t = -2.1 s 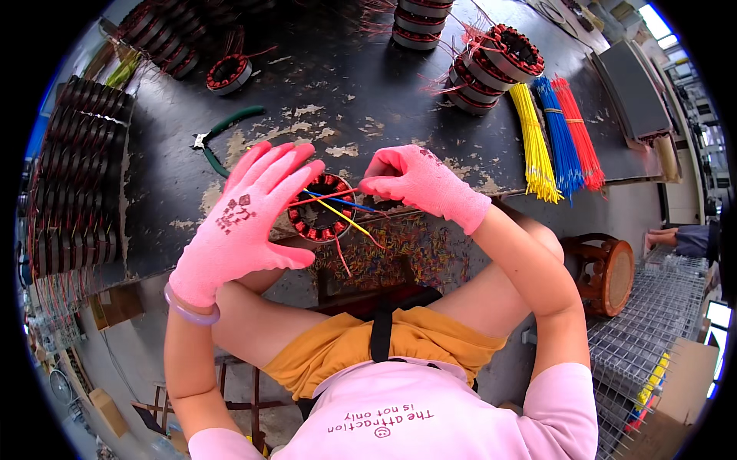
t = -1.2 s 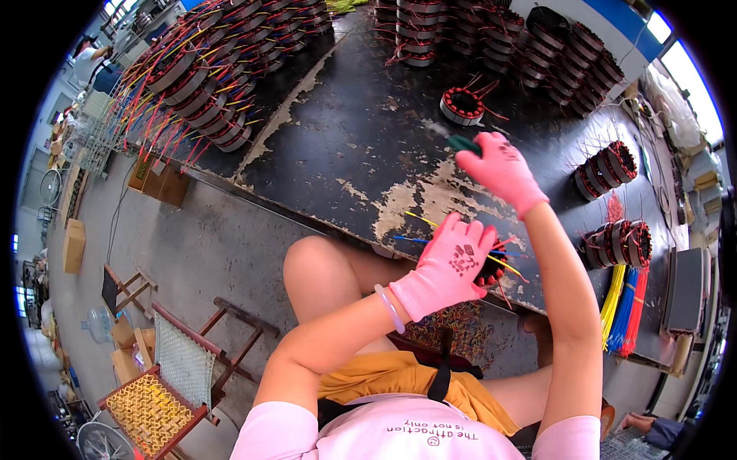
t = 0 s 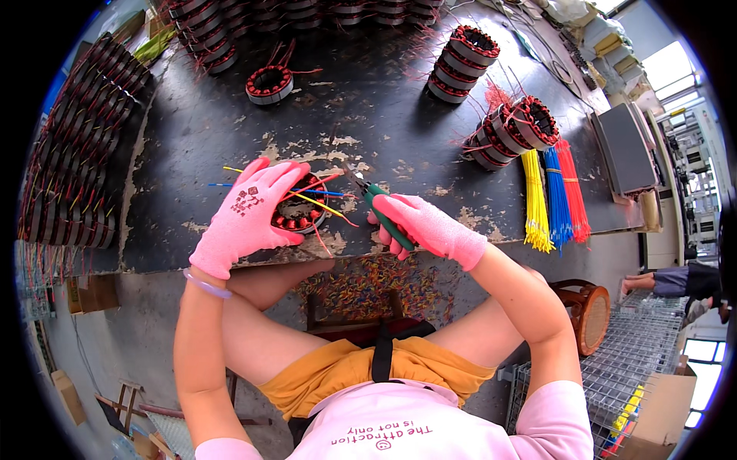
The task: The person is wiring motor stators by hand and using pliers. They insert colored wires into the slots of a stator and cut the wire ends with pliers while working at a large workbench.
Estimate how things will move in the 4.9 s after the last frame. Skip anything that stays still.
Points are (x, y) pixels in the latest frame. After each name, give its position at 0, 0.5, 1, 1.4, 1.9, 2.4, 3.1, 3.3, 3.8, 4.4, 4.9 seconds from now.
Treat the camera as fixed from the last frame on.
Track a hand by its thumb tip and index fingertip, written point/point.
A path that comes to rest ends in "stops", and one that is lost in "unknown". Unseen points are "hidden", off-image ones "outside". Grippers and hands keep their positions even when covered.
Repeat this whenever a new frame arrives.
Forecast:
red-wound motor stator: (297, 205) (299, 204) (300, 204) (302, 203) (306, 205) (304, 206) (303, 202) (305, 200) (216, 227) (134, 248) (133, 247)
green-handled cutting pliers: (378, 200) (384, 205) (376, 205) (376, 200) (385, 211) (386, 200) (385, 208) (389, 203) (372, 113) (262, 150) (267, 147)
left hand: (292, 234)/(303, 167) (300, 234)/(289, 166) (301, 234)/(288, 169) (304, 233)/(290, 167) (316, 233)/(291, 168) (312, 236)/(291, 168) (323, 225)/(277, 172) (323, 225)/(279, 172) (237, 249)/(194, 202) (145, 265)/(118, 230) (275, 103)/(265, 73)
right hand: (373, 199)/(374, 221) (388, 208)/(377, 228) (376, 208)/(371, 225) (373, 195)/(370, 216) (392, 211)/(387, 238) (386, 201)/(382, 222) (383, 204)/(378, 228) (391, 205)/(382, 224) (386, 108)/(369, 105) (280, 174)/(286, 131) (281, 198)/(287, 171)

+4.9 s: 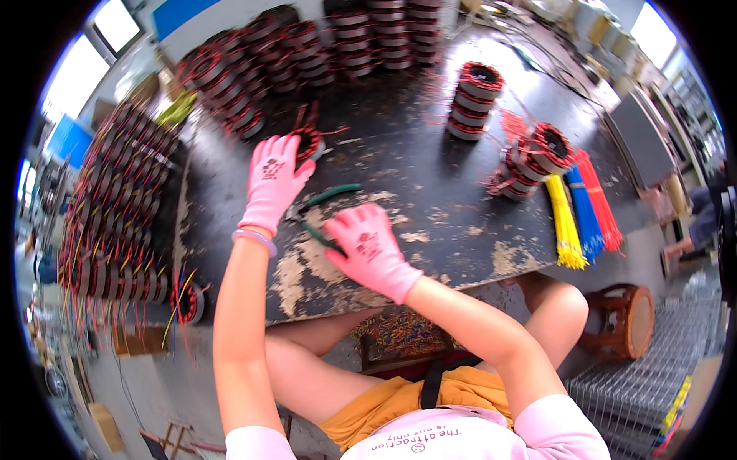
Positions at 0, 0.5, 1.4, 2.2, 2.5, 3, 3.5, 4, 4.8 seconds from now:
green-handled cutting pliers: (311, 210) (306, 207) (298, 200) stops
red-wound motor stator: (305, 144) (341, 203) (443, 282) (418, 279) (426, 282) (427, 284) (428, 283) (432, 291) hidden
yellow wire: hidden hidden (574, 237) (395, 261) (401, 257) (396, 260) (394, 259) (399, 269) (399, 269)
left hand: (309, 163)/(294, 136) (337, 239)/(331, 214) (448, 307)/(454, 277) (421, 260)/(426, 248) (432, 248)/(438, 232) (433, 252)/(430, 237) (431, 250)/(428, 235) (440, 266)/(441, 255) (440, 267)/(442, 256)
right hand: (329, 253)/(332, 228) (459, 254)/(468, 245) (596, 308)/(595, 304) (446, 288)/(451, 284) (438, 259)/(433, 251) (446, 261)/(441, 252) (440, 254)/(434, 249) (462, 259)/(459, 254) (454, 267)/(454, 251)

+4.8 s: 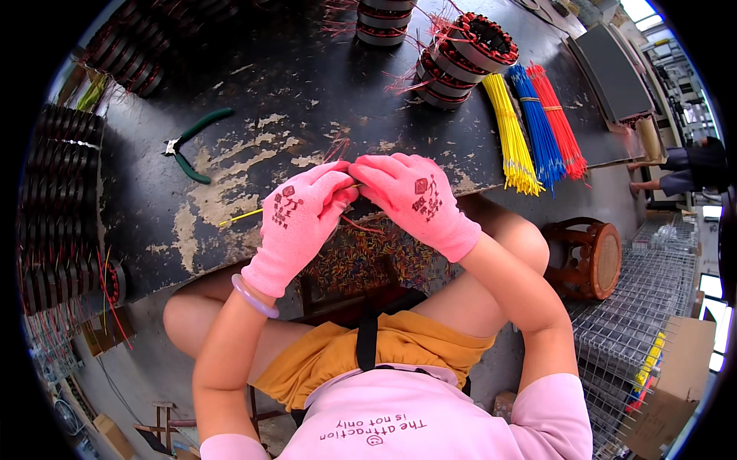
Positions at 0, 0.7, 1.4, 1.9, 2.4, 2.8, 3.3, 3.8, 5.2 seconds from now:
left hand: (343, 195)/(345, 182) (338, 195)/(343, 183) (341, 199)/(346, 186) (342, 203)/(348, 189) (344, 203)/(347, 191) (342, 203)/(346, 191) (348, 203)/(350, 191) (370, 193)/(366, 193) (366, 178)/(348, 169)
right hand: (359, 193)/(357, 173) (367, 197)/(365, 181) (367, 195)/(361, 200) (383, 181)/(387, 201) (361, 201)/(358, 208) (365, 200)/(365, 190) (369, 193)/(371, 198) (394, 178)/(393, 181) (402, 172)/(386, 161)

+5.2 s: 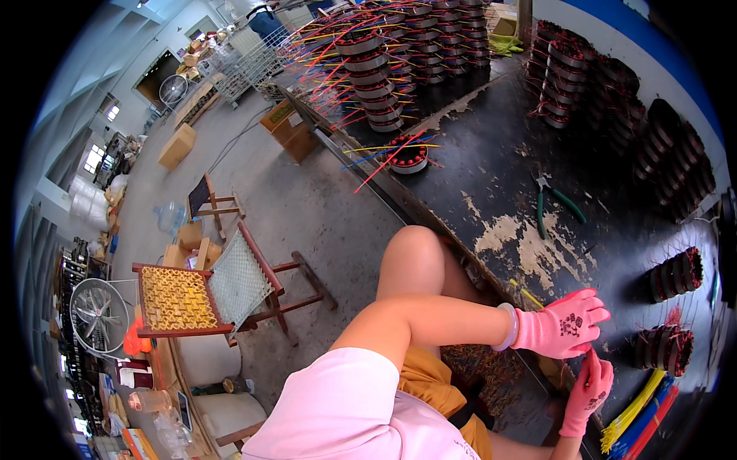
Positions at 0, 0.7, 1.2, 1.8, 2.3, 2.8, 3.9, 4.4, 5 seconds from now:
red-wound motor stator: hidden (554, 338) (549, 332) (582, 340) (557, 343) (553, 348) hidden hidden hidden
yellow wire: (546, 310) (545, 313) (544, 313) (575, 326) (553, 315) stops
blue wire: hidden hidden hidden (570, 312) (555, 313) stops
left hand: (588, 348)/(588, 333) (574, 328)/(581, 318) (571, 316)/(580, 310) (571, 340)/(600, 342) (573, 329)/(587, 321) (570, 338)/(579, 336) (570, 344)/(576, 341) stops
right hand: (588, 363)/(593, 349) (621, 416)/(627, 410) (607, 454)/outside (591, 365)/(587, 364) (578, 346)/(580, 343) (583, 354)/(586, 348) (576, 362)/(588, 353) (574, 362)/(593, 351) (576, 361)/(569, 359)

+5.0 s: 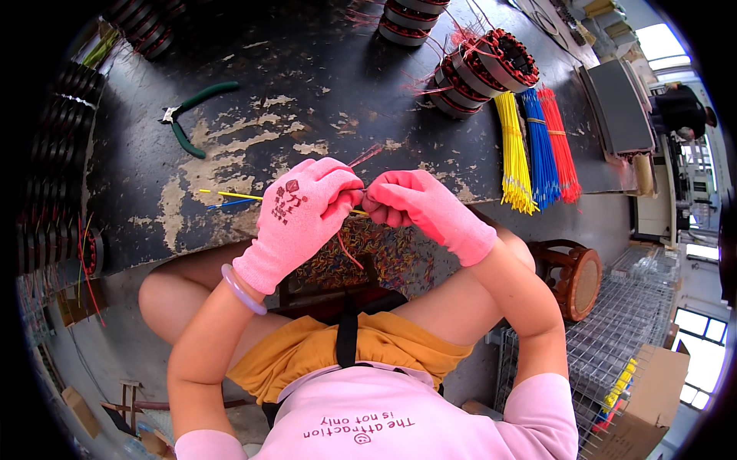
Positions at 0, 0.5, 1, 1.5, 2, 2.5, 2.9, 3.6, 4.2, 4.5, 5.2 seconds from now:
red wire: hidden hidden hidden hidden hidden hidden hidden hidden (567, 179) (475, 149) (286, 198)
right hand: (374, 199)/(367, 202) (373, 198)/(379, 186) (375, 194)/(377, 184) (419, 203)/(423, 207) (378, 202)/(375, 194) (381, 205)/(389, 195) (366, 196)/(368, 196) (494, 156)/(494, 163) (583, 231)/(581, 232) (523, 249)/(525, 232) (348, 172)/(343, 171)

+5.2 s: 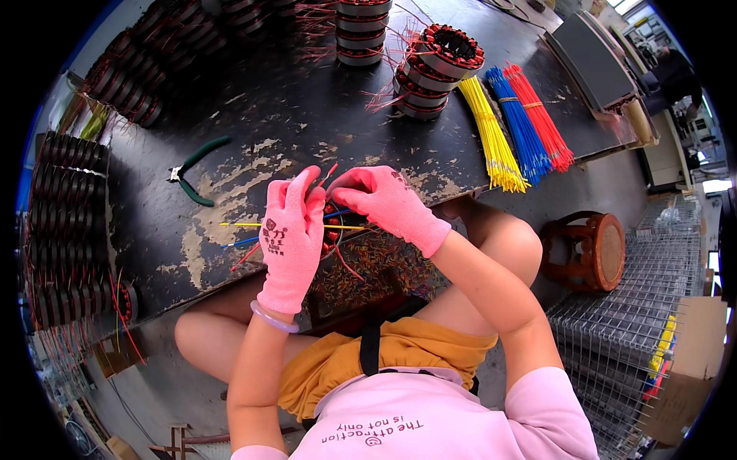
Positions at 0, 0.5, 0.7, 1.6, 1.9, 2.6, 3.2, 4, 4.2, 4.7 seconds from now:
blue wire: (286, 231) (287, 224) (288, 224) (293, 220) (294, 220) (294, 219) (294, 220) (276, 225) stops
left hand: (316, 195)/(316, 173) (330, 206)/(330, 195) (335, 206)/(332, 195) (347, 207)/(345, 201) (347, 210)/(346, 201) (350, 210)/(348, 201) (347, 211)/(349, 203) (324, 217)/(325, 207) stops
right hand: (336, 193)/(334, 193) (352, 197)/(347, 187) (352, 192)/(346, 183) (365, 211)/(354, 186) (373, 214)/(367, 205) (359, 191)/(365, 206) (374, 205)/(374, 208) (349, 222)/(350, 196) (343, 214)/(343, 225) (345, 204)/(345, 209)

